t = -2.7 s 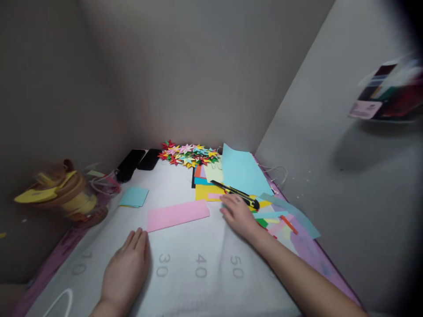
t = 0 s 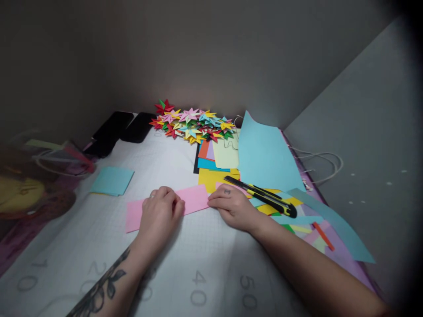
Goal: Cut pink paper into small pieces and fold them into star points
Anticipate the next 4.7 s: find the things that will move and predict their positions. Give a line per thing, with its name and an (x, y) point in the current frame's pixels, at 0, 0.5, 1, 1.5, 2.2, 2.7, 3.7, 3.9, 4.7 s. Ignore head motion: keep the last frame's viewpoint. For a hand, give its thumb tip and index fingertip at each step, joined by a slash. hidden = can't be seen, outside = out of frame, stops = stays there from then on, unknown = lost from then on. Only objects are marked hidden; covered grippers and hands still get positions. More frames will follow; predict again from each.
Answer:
right hand: (219, 203)/(207, 208) (215, 209)/(202, 211) (212, 211)/(201, 213) (214, 212)/(200, 213) (216, 208)/(203, 210) (213, 212)/(201, 213) (218, 211)/(206, 214) (219, 210)/(208, 213) (211, 215)/(197, 214)

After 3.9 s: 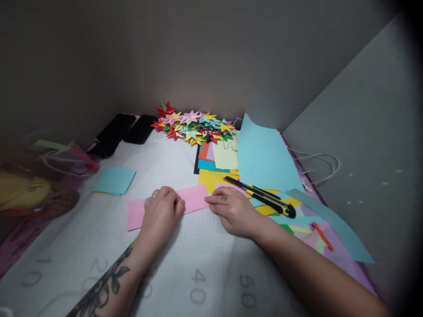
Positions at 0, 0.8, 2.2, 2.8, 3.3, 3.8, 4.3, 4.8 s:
right hand: (219, 210)/(209, 212) (211, 214)/(197, 213) (205, 217)/(187, 214) (223, 215)/(218, 216) (207, 221)/(191, 214) (207, 192)/(203, 194) (209, 195)/(210, 202) (209, 196)/(210, 202)

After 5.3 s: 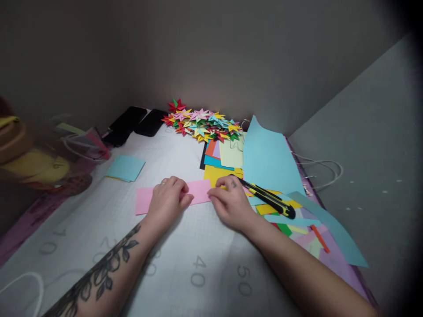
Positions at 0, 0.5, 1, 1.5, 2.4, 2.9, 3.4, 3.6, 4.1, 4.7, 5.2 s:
folded pink paper strip: (180, 195) (179, 195) (178, 195) (171, 197) (155, 201) (156, 201) (155, 202) (153, 201) (167, 200) (172, 196) (171, 193)
black and yellow utility knife: (263, 195) (263, 195) (263, 195) (263, 195) (263, 195) (263, 195) (263, 195) (263, 195) (263, 195) (252, 195) (244, 195)
left hand: (189, 194)/(185, 194) (188, 195)/(185, 194) (189, 195)/(185, 194) (158, 192)/(154, 185) (144, 205)/(137, 213) (141, 206)/(137, 212) (139, 207)/(136, 208) (136, 207)/(135, 206) (130, 202)/(132, 201) (200, 225)/(204, 204) (196, 233)/(198, 201)
right hand: (213, 198)/(207, 196) (212, 209)/(211, 209) (209, 211)/(205, 205) (193, 236)/(190, 205) (171, 201)/(175, 199) (172, 198)/(176, 199) (163, 218)/(152, 218) (156, 220)/(141, 219) (222, 202)/(210, 192) (248, 196)/(242, 183) (241, 197)/(231, 187)

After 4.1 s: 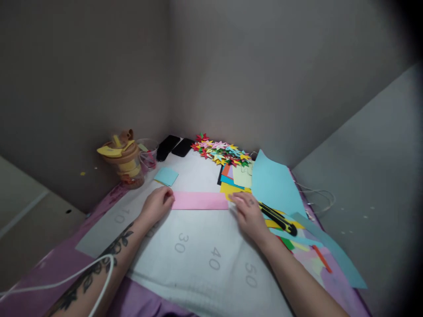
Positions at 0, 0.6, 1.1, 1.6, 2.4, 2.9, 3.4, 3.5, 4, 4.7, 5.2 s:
folded pink paper strip: (195, 201) (199, 199) (198, 196) (202, 195) (199, 197) (199, 197) (199, 195) (198, 195) (196, 197) (200, 197) (197, 197)
black and yellow utility knife: (272, 214) (260, 211) (254, 209) (268, 211) (270, 213) (270, 213) (270, 213) (270, 213) (270, 213) (270, 213) (261, 205)
left hand: (172, 196)/(172, 196) (218, 223)/(222, 209) (215, 229)/(217, 206) (204, 205)/(203, 197) (194, 198)/(190, 201) (193, 198)/(187, 200) (194, 202)/(199, 205) (195, 204)/(198, 207) (187, 208)/(189, 209) (166, 214)/(171, 209) (217, 198)/(218, 196)
right hand: (236, 207)/(228, 199) (257, 209)/(252, 198) (251, 209)/(243, 200) (260, 204)/(258, 195) (206, 199)/(208, 202) (208, 199)/(209, 199) (207, 208)/(200, 207) (207, 208)/(200, 208) (216, 210)/(210, 209) (243, 207)/(236, 205) (264, 209)/(261, 199)

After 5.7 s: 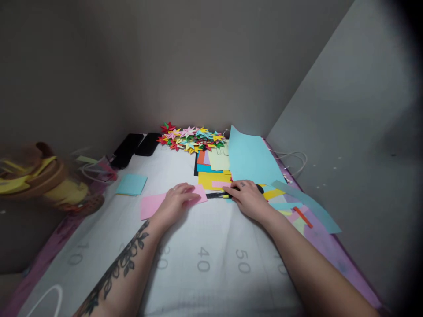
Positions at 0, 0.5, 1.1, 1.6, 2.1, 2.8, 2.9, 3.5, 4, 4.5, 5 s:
folded pink paper strip: (173, 202) (172, 201) (173, 202) (177, 219) (176, 220) (177, 219) (177, 219) (176, 220) (175, 223) (172, 202) (172, 202)
black and yellow utility knife: (235, 193) (236, 196) (235, 202) (231, 197) (227, 195) (224, 201) (222, 201) (221, 203) (222, 202) (210, 184) (210, 185)
left hand: (190, 198)/(198, 197) (193, 200)/(197, 185) (192, 200)/(196, 185) (179, 197)/(178, 192) (174, 218)/(191, 211) (174, 219)/(190, 207) (173, 219)/(190, 207) (176, 205)/(175, 196) (177, 208)/(175, 207) (168, 188)/(171, 188) (166, 218)/(179, 194)
right hand: (234, 194)/(223, 189) (234, 198)/(222, 192) (233, 203)/(222, 197) (231, 200)/(219, 194) (226, 198)/(213, 193) (223, 204)/(211, 199) (222, 204)/(209, 200) (222, 206)/(209, 201) (221, 206)/(208, 201) (207, 187)/(197, 183) (208, 186)/(199, 184)

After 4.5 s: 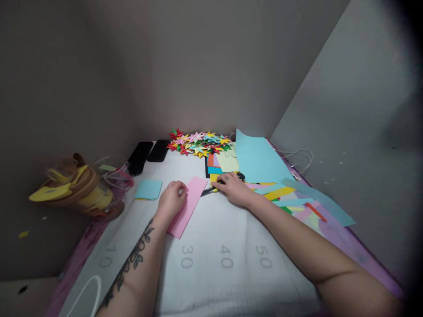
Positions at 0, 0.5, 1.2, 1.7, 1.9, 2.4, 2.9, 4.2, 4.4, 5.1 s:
black and yellow utility knife: (223, 185) (223, 185) (222, 186) (218, 190) (219, 193) (216, 197) (209, 206) (207, 206) (208, 207) (207, 212)
left hand: (184, 191)/(187, 190) (185, 219)/(194, 196) (184, 222)/(195, 195) (184, 223)/(195, 195) (183, 223)/(195, 195) (180, 226)/(194, 195) (182, 227)/(194, 195) (184, 229)/(195, 199) (177, 237)/(194, 204) (175, 239)/(194, 205)
right hand: (220, 188)/(210, 184) (221, 187)/(212, 186) (220, 189)/(211, 187) (217, 193)/(208, 191) (217, 195)/(208, 192) (213, 200)/(205, 198) (209, 210)/(200, 208) (208, 210)/(197, 207) (209, 210)/(197, 208) (210, 213)/(198, 212)

